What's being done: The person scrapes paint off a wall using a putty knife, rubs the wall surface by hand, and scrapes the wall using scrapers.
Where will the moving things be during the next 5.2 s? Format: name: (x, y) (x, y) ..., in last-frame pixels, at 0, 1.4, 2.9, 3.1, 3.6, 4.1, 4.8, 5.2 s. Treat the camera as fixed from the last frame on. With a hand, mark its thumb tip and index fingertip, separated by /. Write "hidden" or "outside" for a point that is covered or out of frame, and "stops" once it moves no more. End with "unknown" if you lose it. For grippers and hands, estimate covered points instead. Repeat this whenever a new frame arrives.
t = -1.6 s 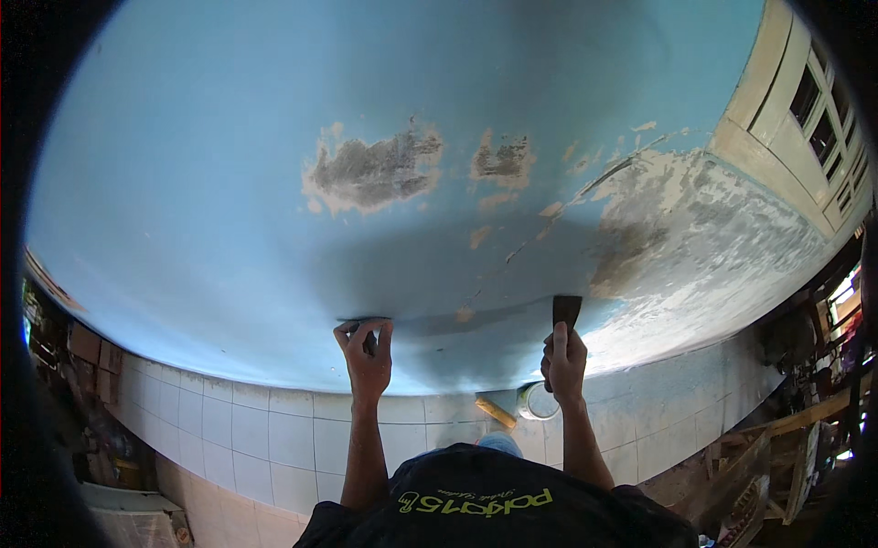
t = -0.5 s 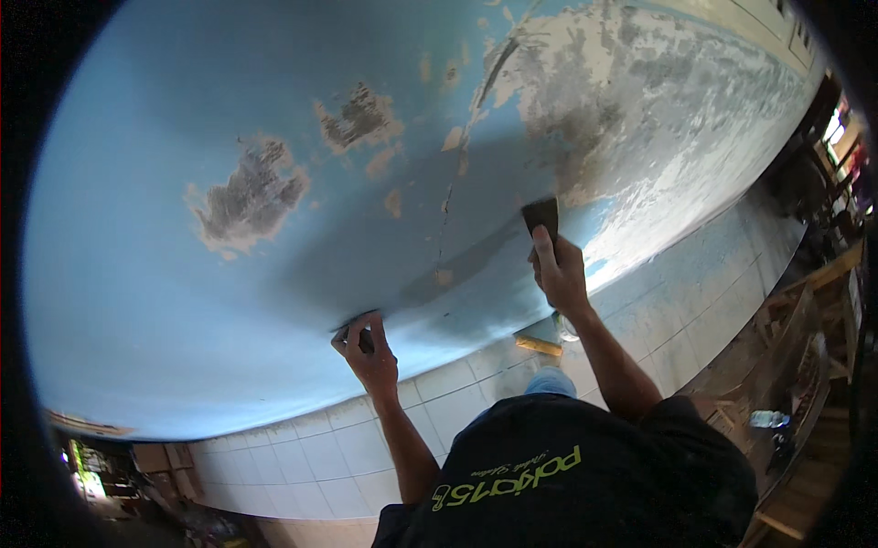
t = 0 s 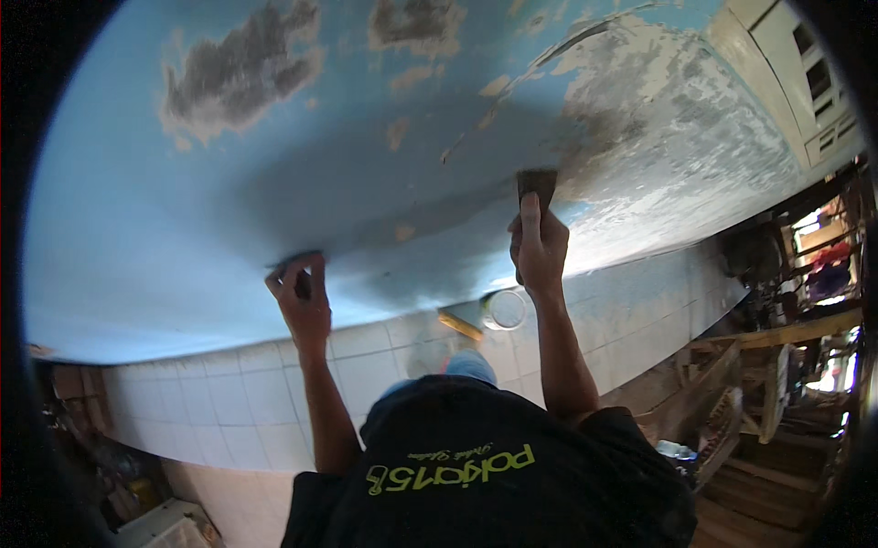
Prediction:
right hand: (529, 200)/(512, 237) (540, 196)/(522, 234) (537, 202)/(523, 240) (542, 200)/(526, 239) (546, 204)/(529, 243) (547, 194)/(528, 235) (541, 204)/(525, 241) (544, 202)/(528, 242)

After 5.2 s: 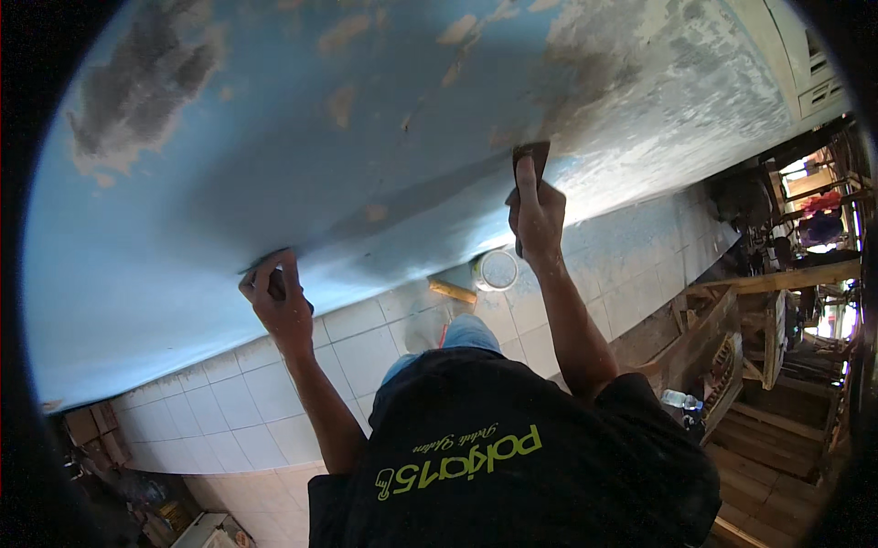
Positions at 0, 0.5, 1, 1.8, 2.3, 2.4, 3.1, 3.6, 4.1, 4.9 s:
putty knife with dark blade: (525, 175) (530, 171) (537, 172) (539, 165) (550, 147) (536, 171) (559, 140) (537, 164) (539, 148) (539, 145)
right hand: (528, 157)/(514, 202) (536, 153)/(519, 195) (537, 157)/(524, 199) (540, 143)/(528, 189) (553, 131)/(538, 175) (539, 146)/(527, 186) (559, 121)/(544, 164) (538, 138)/(525, 176) (541, 133)/(528, 173) (539, 128)/(525, 170)

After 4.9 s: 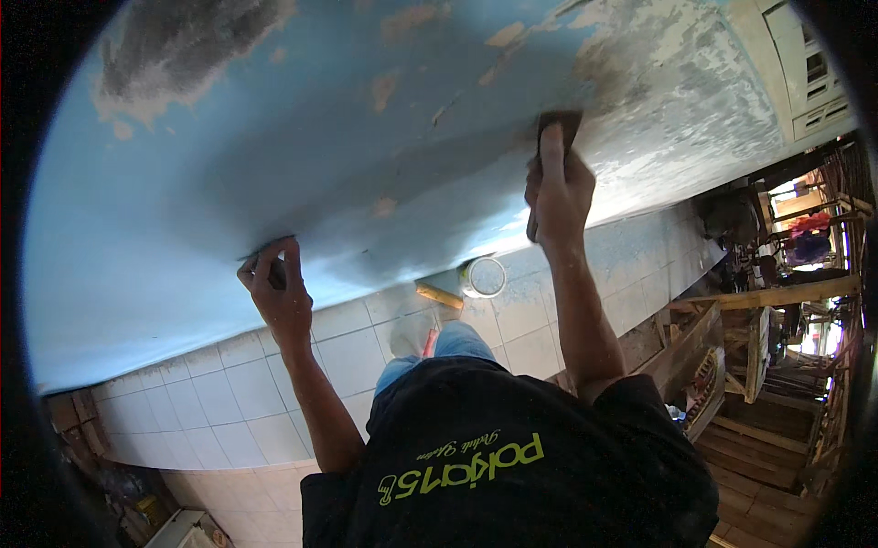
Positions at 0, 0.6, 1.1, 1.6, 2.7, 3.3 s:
putty knife with dark blade: (549, 151) (547, 153) (526, 178) (536, 149) (531, 159) (504, 195)
right hand: (550, 135)/(533, 174) (547, 132)/(531, 172) (528, 153)/(518, 191) (538, 133)/(521, 175) (537, 137)/(519, 178) (505, 176)/(491, 211)

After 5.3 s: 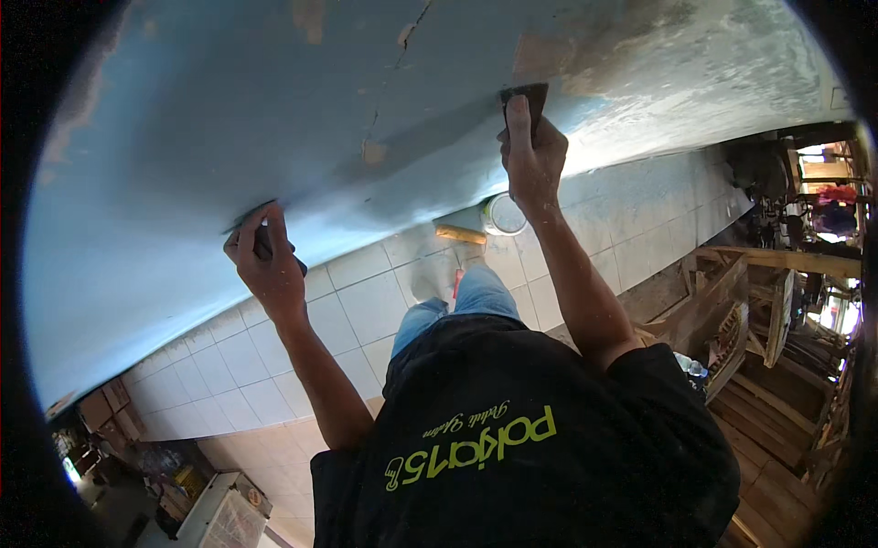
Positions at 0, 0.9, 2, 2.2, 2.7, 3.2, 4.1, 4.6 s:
putty knife with dark blade: (521, 119) (523, 126) (545, 71) (547, 94) (541, 104) (571, 53) (581, 47) (553, 109)
folded dark sandpaper: (258, 233) (269, 216) (260, 211) (269, 207) (272, 203) (271, 206) (269, 206) (280, 209)
left hand: (278, 212)/(273, 208) (330, 179)/(278, 183) (331, 174)/(284, 183) (335, 171)/(288, 177) (336, 172)/(290, 180) (336, 172)/(293, 180) (334, 172)/(292, 180) (312, 197)/(285, 187)
right hand: (517, 105)/(501, 140) (522, 100)/(507, 140) (543, 61)/(523, 111) (546, 64)/(526, 111) (545, 64)/(528, 111) (573, 27)/(552, 82) (582, 22)/(559, 78) (557, 79)/(540, 128)

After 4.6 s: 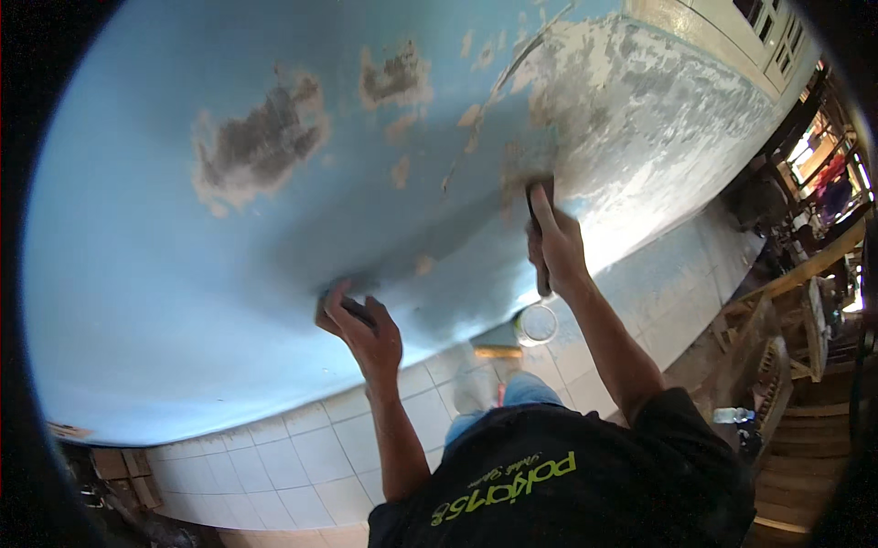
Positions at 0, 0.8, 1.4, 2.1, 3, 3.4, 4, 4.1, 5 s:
putty knife with dark blade: (540, 214) (625, 291) (681, 171) (652, 162) stops
folded dark sandpaper: (347, 306) (478, 193) (498, 188) (488, 146) (492, 193) (491, 186) (488, 177) (485, 177) (504, 182)
left hand: (372, 298)/(351, 288) (490, 186)/(497, 165) (495, 175)/(503, 159) (495, 135)/(502, 119) (491, 178)/(492, 171) (491, 172)/(493, 161) (492, 169)/(485, 157) (488, 167)/(482, 155) (512, 165)/(511, 155)
right hand: (538, 190)/(534, 231) (625, 268)/(620, 293) (656, 160)/(670, 168) (643, 154)/(658, 160) (638, 156)/(654, 158) (640, 151)/(637, 147) (636, 159)/(653, 153) stops

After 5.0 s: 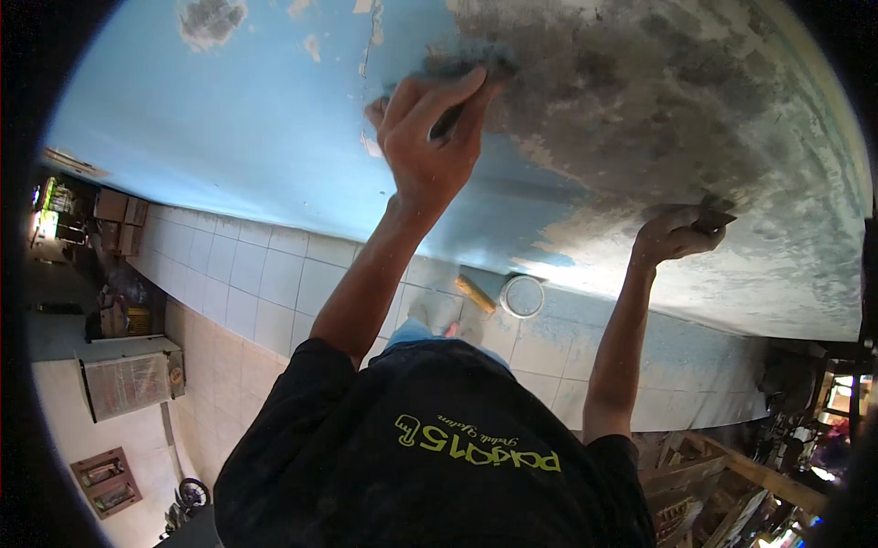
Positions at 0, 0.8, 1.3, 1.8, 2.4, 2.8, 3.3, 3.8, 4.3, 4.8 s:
folded dark sandpaper: (460, 105) (466, 122) (478, 83) (434, 97) (439, 98) (452, 110) (496, 63) (477, 130) (433, 60) (454, 121)
left hand: (487, 95)/(478, 80) (494, 102)/(485, 90) (498, 72)/(493, 56) (456, 84)/(447, 72) (458, 78)/(447, 66) (481, 84)/(471, 74) (511, 76)/(504, 57) (501, 108)/(496, 95) (453, 56)/(442, 43) (478, 101)/(465, 94)

